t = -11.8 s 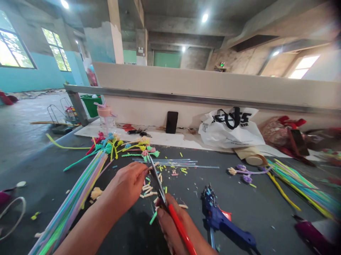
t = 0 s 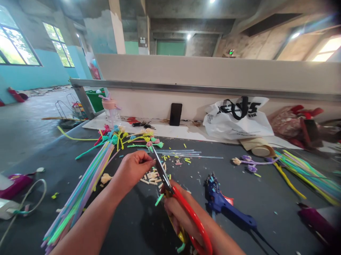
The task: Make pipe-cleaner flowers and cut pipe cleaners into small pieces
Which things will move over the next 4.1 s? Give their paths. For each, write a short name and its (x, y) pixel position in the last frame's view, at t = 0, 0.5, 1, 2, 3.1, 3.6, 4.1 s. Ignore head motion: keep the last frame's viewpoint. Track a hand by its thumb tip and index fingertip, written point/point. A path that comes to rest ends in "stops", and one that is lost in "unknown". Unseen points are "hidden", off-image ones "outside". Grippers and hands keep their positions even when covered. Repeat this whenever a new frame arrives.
red and yellow scissors: (169, 188) (168, 189) (169, 190) (184, 176) (180, 174) stops
bundle of pastel pipe cleaners: (86, 188) (86, 188) (86, 188) (90, 186) (86, 183) (93, 184) (75, 185)
left hand: (156, 161)/(152, 166) (155, 163)/(151, 167) (154, 164)/(151, 170) (109, 167)/(110, 169) (94, 152)/(88, 160) (97, 168)/(90, 169) (78, 177)/(79, 171)
right hand: (167, 203)/(162, 194) (167, 203)/(160, 196) (167, 202)/(163, 199) (179, 178)/(177, 176) (175, 179)/(174, 177) stops

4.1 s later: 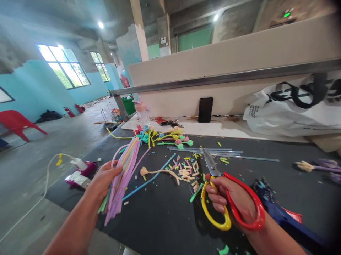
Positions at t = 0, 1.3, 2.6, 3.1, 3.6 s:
bundle of pastel pipe cleaners: (123, 174) (128, 173) (131, 166) (134, 163) (139, 174)
left hand: (125, 168)/(124, 163) (126, 165)/(125, 159) (120, 187)/(119, 191) (129, 176)/(127, 181) (133, 152)/(131, 159)

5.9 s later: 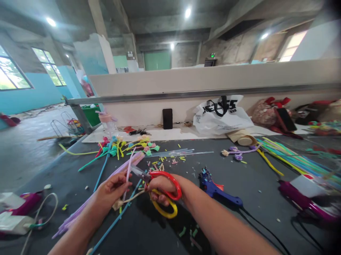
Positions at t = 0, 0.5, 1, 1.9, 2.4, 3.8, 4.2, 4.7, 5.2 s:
red and yellow scissors: (147, 177) (157, 178) (179, 162) (177, 165) (185, 160) (181, 161) (180, 163) (181, 161) (166, 174)
bundle of pastel pipe cleaners: (102, 189) (102, 189) (103, 181) (104, 170) stops
single lilac pipe cleaner: (128, 174) (164, 173) (186, 162) (186, 162) (196, 161) (120, 159) (157, 201) (138, 193) (134, 186)
left hand: (131, 183)/(131, 182) (146, 211)/(153, 211) unknown
right hand: (149, 192)/(148, 191) (154, 184)/(154, 193) (176, 168)/(173, 166) (175, 169)/(171, 170) (177, 167)/(176, 166) (175, 166)/(174, 162) (176, 175)/(171, 168) (175, 170)/(172, 165) (165, 178)/(164, 180)

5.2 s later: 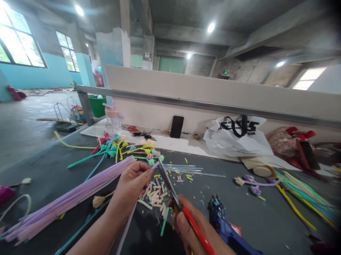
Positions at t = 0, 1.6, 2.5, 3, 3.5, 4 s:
red and yellow scissors: (176, 204) (196, 224) (185, 223) (187, 225) (190, 219) (183, 218)
single lilac pipe cleaner: (132, 213) (142, 236) (139, 241) (136, 242) stops
left hand: (154, 169)/(150, 172) (172, 193)/(166, 199) (169, 192)/(163, 197) (168, 188)/(162, 194) (170, 190)/(163, 194) (169, 191)/(163, 194)
right hand: (177, 213)/(171, 211) (192, 226)/(192, 240) (183, 232)/(183, 242) (186, 234)/(182, 241) (186, 226)/(188, 238) (182, 231)/(183, 236)

